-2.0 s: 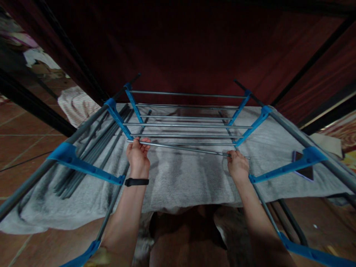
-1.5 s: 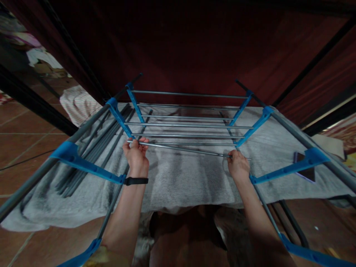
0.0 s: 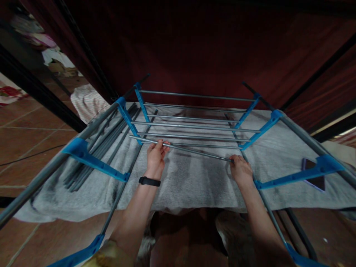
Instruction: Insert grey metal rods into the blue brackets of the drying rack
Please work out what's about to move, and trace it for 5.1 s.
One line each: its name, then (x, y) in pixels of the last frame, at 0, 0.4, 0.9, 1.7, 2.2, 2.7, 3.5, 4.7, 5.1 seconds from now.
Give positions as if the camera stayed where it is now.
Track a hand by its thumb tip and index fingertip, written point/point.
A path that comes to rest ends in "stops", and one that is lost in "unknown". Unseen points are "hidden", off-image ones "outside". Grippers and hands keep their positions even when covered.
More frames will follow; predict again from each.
grey metal rod: (187, 150) (187, 150) (185, 149) (187, 150) (190, 150) (191, 150) (195, 153) (195, 157) (195, 158)
left hand: (163, 140)/(162, 142) (168, 142)/(167, 144) (166, 142)/(164, 142) (174, 144)/(172, 145) (173, 146)/(172, 146) (174, 148)/(174, 146) (194, 153)/(195, 154) (189, 161)/(196, 157) (189, 161)/(196, 158)
right hand: (233, 163)/(230, 160) (232, 163)/(230, 160) (237, 164)/(233, 161) (239, 164)/(236, 161) (240, 157)/(253, 149) (245, 155)/(248, 155) (243, 154)/(243, 155) (239, 156)/(241, 156) (239, 158)/(240, 156)

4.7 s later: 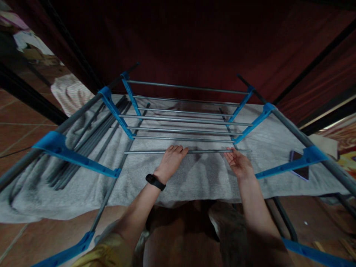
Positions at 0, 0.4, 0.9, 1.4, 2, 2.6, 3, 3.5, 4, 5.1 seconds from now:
right hand: (232, 150)/(233, 149) (232, 151)/(233, 150) (233, 151)/(234, 150) (236, 151)/(236, 150) (240, 152)/(240, 150) (243, 153)/(244, 151) (244, 153)/(244, 151) (247, 154)/(245, 151) stops

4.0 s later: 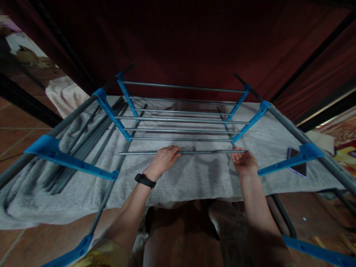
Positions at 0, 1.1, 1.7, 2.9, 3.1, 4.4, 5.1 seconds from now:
grey metal rod: (184, 152) (184, 152) (183, 152) (183, 152) (184, 152) (194, 149) (193, 151)
right hand: (245, 153)/(243, 150) (244, 153)/(242, 150) (242, 151)/(240, 149) (237, 150)/(238, 149) (235, 148)/(236, 148) (240, 145)/(242, 147) (229, 148)/(232, 147)

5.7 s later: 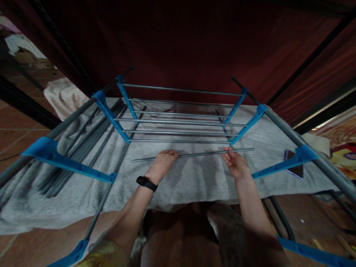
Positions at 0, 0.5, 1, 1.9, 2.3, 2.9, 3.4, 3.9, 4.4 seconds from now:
grey metal rod: (194, 155) (197, 155) (198, 154) (200, 153) (200, 153) (200, 154) (199, 153) (202, 153) (204, 152)

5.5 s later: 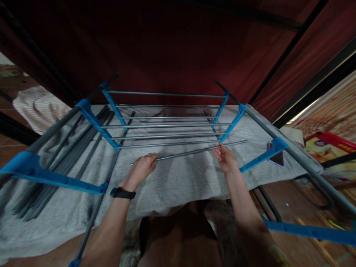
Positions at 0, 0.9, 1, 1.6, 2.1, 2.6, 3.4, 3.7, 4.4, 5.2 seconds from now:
grey metal rod: (192, 152) (194, 151) (194, 151) (192, 152) (191, 152) (190, 153) (181, 153) (181, 154) (177, 152) (177, 152)
left hand: (154, 162)/(159, 159) (142, 162)/(145, 160) (142, 162)/(145, 160) (142, 161)/(145, 161) (148, 161)/(151, 160) (158, 162)/(160, 159) (151, 160)/(154, 158) (153, 161)/(155, 157) (157, 158)/(159, 156) (159, 158)/(160, 158)

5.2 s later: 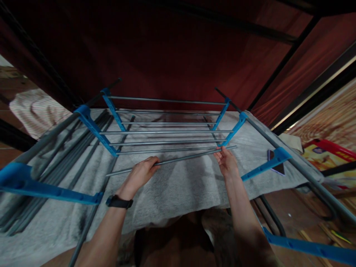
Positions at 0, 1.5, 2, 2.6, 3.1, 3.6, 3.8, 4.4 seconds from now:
grey metal rod: (177, 159) (179, 161) (184, 157) (186, 155) (198, 149) (210, 147) (213, 145) (220, 142)
left hand: (158, 166)/(160, 165) (162, 167)/(163, 168) (164, 168)/(165, 166) (164, 168)/(164, 167) (163, 168)/(164, 166) (163, 168)/(164, 167) (165, 168)/(166, 167) (164, 171)/(167, 166)
right hand: (222, 147)/(223, 149) (227, 148)/(227, 147) (216, 146)/(217, 146) (213, 144)/(214, 143) (220, 141)/(221, 139) (231, 139)/(231, 138) (225, 140)/(225, 138) (221, 141)/(222, 139)

